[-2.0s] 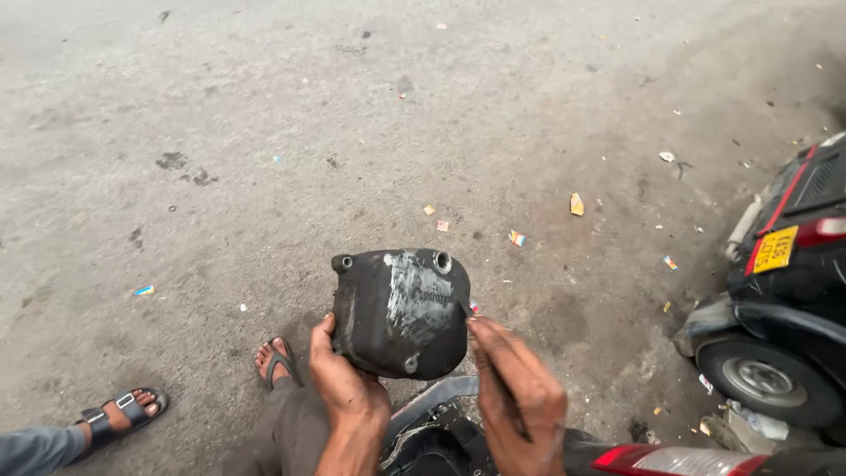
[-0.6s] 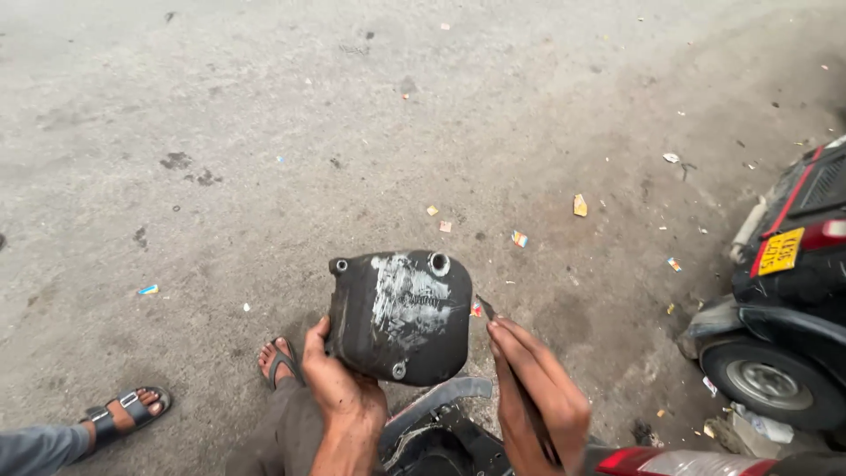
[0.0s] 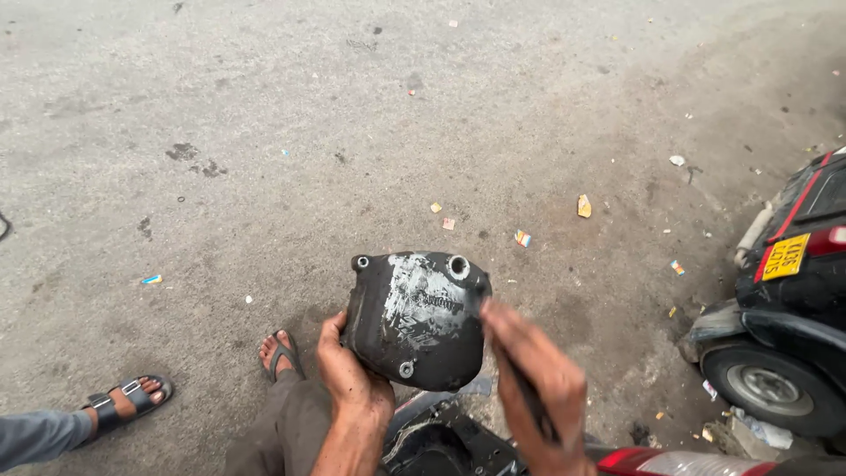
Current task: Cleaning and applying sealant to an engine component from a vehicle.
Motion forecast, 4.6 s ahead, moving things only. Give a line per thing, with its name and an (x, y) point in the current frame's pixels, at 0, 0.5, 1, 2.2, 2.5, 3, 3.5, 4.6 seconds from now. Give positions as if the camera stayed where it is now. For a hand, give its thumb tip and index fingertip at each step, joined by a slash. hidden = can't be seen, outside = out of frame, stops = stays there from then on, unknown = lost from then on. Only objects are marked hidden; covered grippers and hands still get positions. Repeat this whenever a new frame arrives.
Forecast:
grimy metal engine cover: (419, 320) (415, 319) (421, 324) (423, 325) (419, 336) (424, 340) (423, 345) (429, 335)
hacksaw blade: (517, 370) (514, 390) (525, 374) (550, 388) (543, 335) (685, 395) (583, 375) (680, 361)
left hand: (338, 314)/(363, 301) (339, 314)/(366, 299) (342, 316)/(368, 305) (339, 318)/(367, 305) (335, 322)/(362, 311) (331, 320)/(352, 315) (329, 319)/(354, 314) (347, 323)/(347, 312)
right hand: (493, 335)/(490, 310) (489, 349)/(483, 320) (501, 336)/(492, 305) (522, 359)/(521, 339) (526, 330)/(526, 309) (631, 351)/(639, 341) (549, 355)/(552, 339) (594, 335)/(598, 325)

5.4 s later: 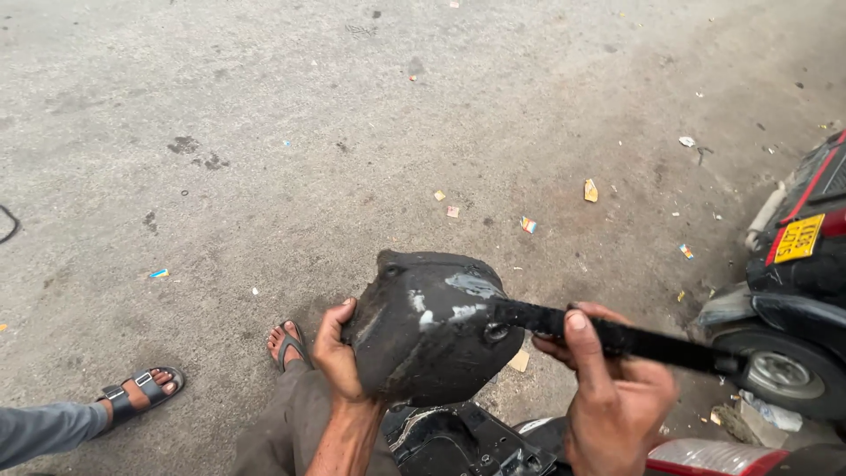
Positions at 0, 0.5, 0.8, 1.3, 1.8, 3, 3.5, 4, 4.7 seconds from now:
grimy metal engine cover: (434, 328) (427, 321) (427, 317) (427, 316) (429, 320) (422, 311) (416, 310) (425, 320) (429, 324)
hacksaw blade: (619, 338) (617, 384) (582, 363) (565, 355) (564, 348) (545, 342) (669, 393) (622, 314) (578, 310)
right hand: (573, 323)/(572, 311) (575, 355)/(574, 350) (552, 340)/(550, 333) (539, 334)/(535, 328) (535, 325)/(529, 321) (535, 322)/(531, 324) (633, 352)/(631, 349) (595, 307)/(598, 298) (544, 307)/(538, 300)

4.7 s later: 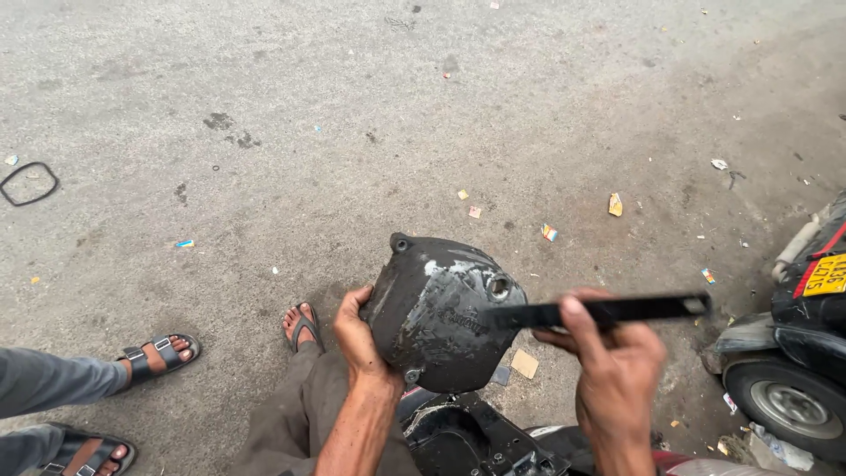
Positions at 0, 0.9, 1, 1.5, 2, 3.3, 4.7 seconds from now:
hacksaw blade: (599, 311) (613, 290) (612, 292) (606, 315) (597, 315) (611, 310) (622, 315)
right hand: (564, 305)/(559, 298) (591, 275)/(584, 268) (584, 279)/(580, 272) (575, 294)/(571, 287) (583, 300)/(576, 293) (588, 301)/(584, 295) (588, 310)/(589, 301)

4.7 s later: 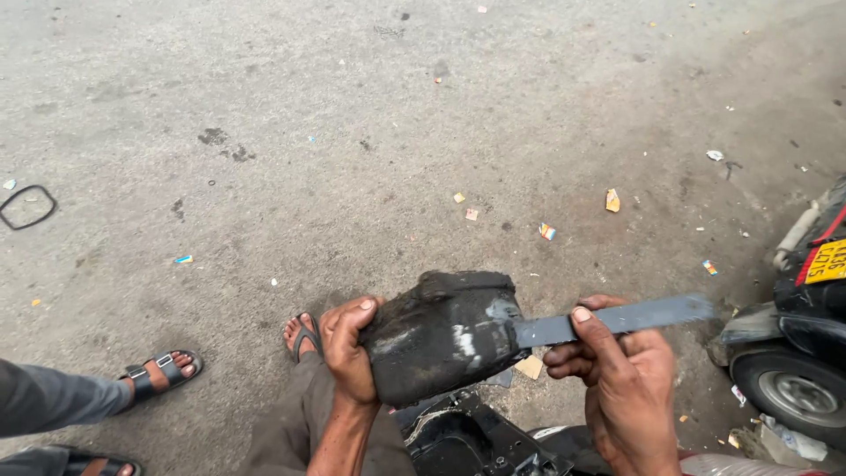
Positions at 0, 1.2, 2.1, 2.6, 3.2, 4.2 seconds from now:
grimy metal engine cover: (443, 336) (444, 333) (446, 356) (457, 358) (456, 360) (438, 341)
hacksaw blade: (615, 319) (600, 351) (597, 320) (586, 325) (603, 337) (566, 385)
left hand: (367, 314)/(379, 311) (376, 312)/(386, 310) (376, 328)/(387, 329) (385, 330)/(398, 329) (390, 328)/(400, 341) (367, 316)/(376, 313)
right hand: (581, 317)/(581, 306) (572, 341)/(572, 330) (557, 313)/(562, 307) (555, 325)/(563, 316) (568, 329)/(575, 323) (536, 369)/(540, 347)

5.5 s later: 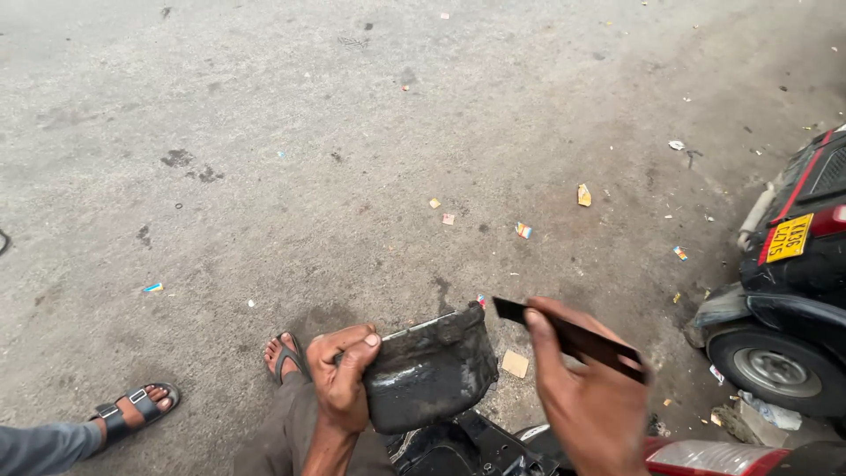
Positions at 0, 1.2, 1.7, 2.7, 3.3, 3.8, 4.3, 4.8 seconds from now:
grimy metal engine cover: (428, 370) (427, 345) (415, 339) (418, 323) (414, 329) (402, 338) (410, 337) (418, 340)
hacksaw blade: (571, 337) (607, 329) (567, 292) (552, 296) (556, 272) (534, 278) (526, 308) (541, 326)
left hand: (373, 340)/(369, 352) (344, 334)/(364, 335) (322, 327)/(341, 342) (333, 322)/(351, 316) (321, 326)/(339, 315) (314, 332)/(333, 331) (323, 336)/(332, 328) (331, 328)/(338, 324)
right hand: (524, 325)/(526, 306) (523, 294)/(529, 274) (508, 271)/(511, 251) (510, 270)/(509, 250) (525, 268)/(529, 251) (506, 278)/(508, 261) (514, 292)/(510, 280) (521, 290)/(523, 273)

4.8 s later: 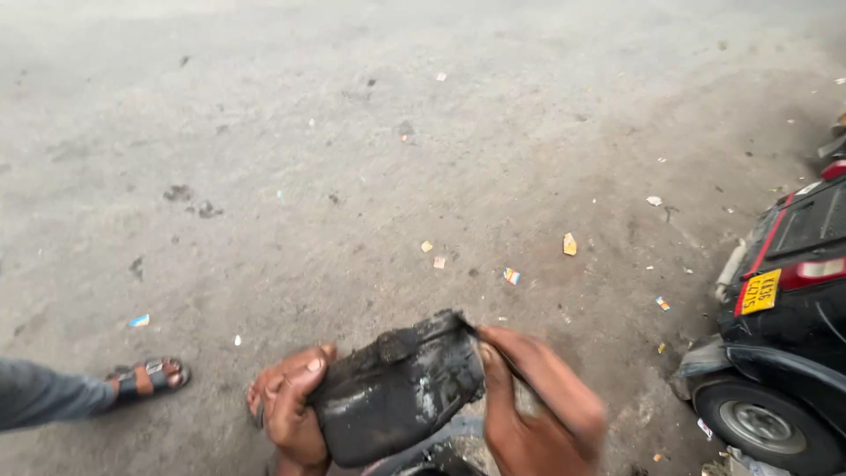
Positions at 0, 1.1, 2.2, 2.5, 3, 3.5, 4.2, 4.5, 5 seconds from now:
grimy metal engine cover: (398, 387) (395, 397) (381, 397) (376, 402) (362, 402) (363, 413) (368, 400) (376, 407) (382, 397)
hacksaw blade: (518, 374) (500, 368) (522, 410) (529, 404) (595, 405) (572, 401) (605, 429) (536, 408) (519, 416)
left hand: (312, 371)/(319, 367) (300, 372)/(321, 375) (287, 377)/(300, 376) (270, 380)/(292, 379) (256, 383)/(276, 373) (251, 383)/(269, 371) (253, 380)/(276, 371) (274, 379)/(279, 414) (294, 382)/(308, 377)
right hand: (500, 338)/(503, 322) (493, 349)/(494, 328) (496, 367)/(495, 344) (511, 357)/(515, 335) (506, 361)/(509, 341) (503, 365)/(506, 347) (594, 398)/(586, 387) (487, 388)/(488, 365) (487, 372)/(489, 355)

